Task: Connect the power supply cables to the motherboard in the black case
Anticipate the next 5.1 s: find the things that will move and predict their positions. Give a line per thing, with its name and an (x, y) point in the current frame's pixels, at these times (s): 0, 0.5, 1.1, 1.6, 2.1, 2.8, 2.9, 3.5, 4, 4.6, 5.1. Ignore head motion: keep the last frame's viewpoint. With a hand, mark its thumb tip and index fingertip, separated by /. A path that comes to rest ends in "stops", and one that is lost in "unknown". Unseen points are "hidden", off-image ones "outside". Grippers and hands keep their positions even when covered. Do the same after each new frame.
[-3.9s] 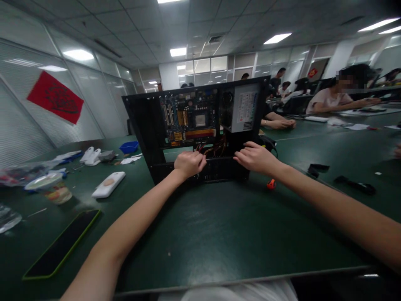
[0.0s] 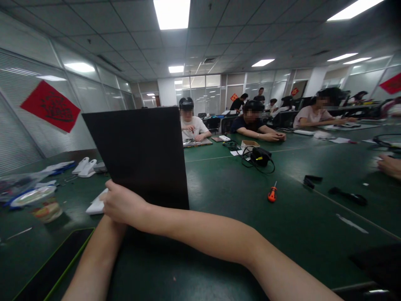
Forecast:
black computer case: (143, 163) (158, 162) (193, 156) (197, 152) (198, 150) (205, 148) stops
multicolored power supply cable bundle: hidden hidden (184, 173) (193, 173) (206, 164) (215, 161) (214, 161) (213, 164) (208, 156) (225, 157) (225, 157)
right hand: (108, 207)/(110, 206) (118, 209)/(126, 209) (183, 212)/(192, 202) (173, 215)/(177, 204) (207, 195)/(196, 185) (229, 181)/(227, 179) (230, 182)/(228, 180) (227, 183)/(221, 171) (205, 167)/(209, 170) (223, 148)/(232, 163) (216, 147)/(223, 173)

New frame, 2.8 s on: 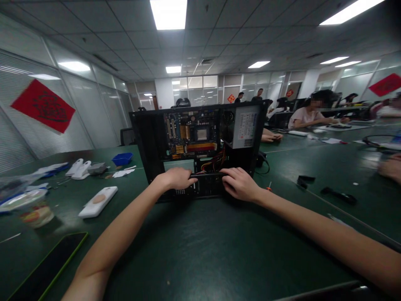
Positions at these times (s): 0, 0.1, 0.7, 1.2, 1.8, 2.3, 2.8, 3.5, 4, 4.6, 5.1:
multicolored power supply cable bundle: (211, 163) (210, 163) (208, 165) (202, 159) (218, 159) (219, 160) (221, 161) (222, 168) (215, 169) (217, 166) (209, 166)
left hand: (199, 181)/(189, 179) (198, 181)/(189, 179) (194, 178)/(190, 173) (202, 168)/(199, 160) (212, 168)/(220, 144) (211, 162)/(220, 142) (211, 164)/(221, 139) (213, 173)/(222, 149) (207, 173)/(212, 157) (210, 168)/(217, 150) (200, 170)/(206, 152)
right hand: (225, 183)/(222, 181) (225, 183)/(223, 181) (222, 184)/(216, 173) (199, 169)/(203, 172) (216, 150)/(226, 165) (209, 150)/(217, 176) (215, 149)/(217, 172) (214, 159)/(218, 180) (209, 175)/(204, 171) (211, 167)/(208, 166) (211, 161)/(202, 158)

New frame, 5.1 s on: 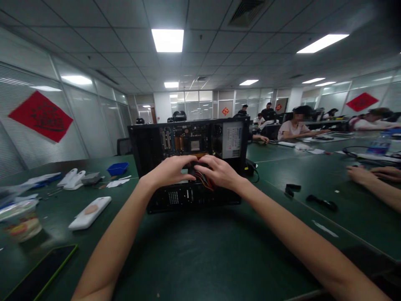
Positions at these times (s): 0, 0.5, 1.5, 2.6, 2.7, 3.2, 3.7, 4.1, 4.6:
left hand: (193, 179)/(199, 162) (192, 163)/(192, 161) (191, 167)/(193, 166) stops
right hand: (203, 170)/(195, 167) (196, 161)/(192, 158) (202, 171)/(202, 169) (199, 168)/(197, 168) (198, 168)/(195, 168) (198, 167)/(196, 167) (199, 168)/(196, 165) (203, 166)/(201, 167) (204, 166)/(201, 168)

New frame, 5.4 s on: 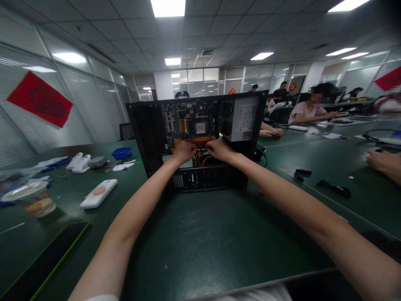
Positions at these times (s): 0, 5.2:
black computer case: (198, 142) (182, 156)
right hand: (207, 150)/(206, 152) (163, 196)/(167, 185)

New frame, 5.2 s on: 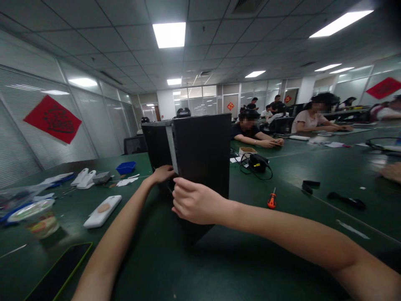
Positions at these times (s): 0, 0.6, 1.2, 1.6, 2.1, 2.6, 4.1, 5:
black computer case: (190, 170) (206, 163) (204, 154) (203, 157) (200, 157) (207, 159) stops
multicolored power supply cable bundle: hidden (213, 177) (216, 170) (218, 170) (214, 173) (217, 164) (236, 163) (236, 166)
right hand: (172, 211)/(175, 199) (236, 187)/(243, 190) (232, 178)/(240, 177) (236, 181)/(244, 181) (234, 183)/(242, 183) (213, 177)/(212, 171) (238, 177)/(240, 179) (232, 173)/(242, 174)

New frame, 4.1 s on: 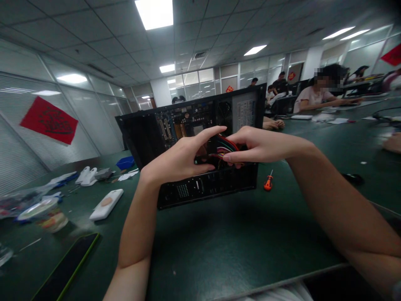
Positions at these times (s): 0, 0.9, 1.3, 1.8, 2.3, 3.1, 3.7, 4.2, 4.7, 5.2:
multicolored power supply cable bundle: (222, 149) (224, 152) (222, 149) (219, 162) (220, 163) (218, 157) (215, 154) (215, 155) (213, 155) (210, 155)
left hand: (213, 167)/(226, 131) (220, 161)/(226, 135) (220, 159)/(228, 133) (225, 174)/(231, 141) (224, 173)/(224, 147) (224, 170)/(222, 144) (220, 164)/(218, 141) (221, 166)/(219, 142) (221, 168)/(218, 144) (214, 163)/(216, 143)
right hand: (224, 163)/(229, 164) (218, 159)/(231, 159) (219, 160)/(226, 162) (222, 176)/(230, 175) (220, 177)/(226, 174) (223, 171)/(226, 169) (215, 167)/(214, 164) (217, 169)/(218, 166) (216, 167)/(216, 166) (213, 166)/(217, 164)

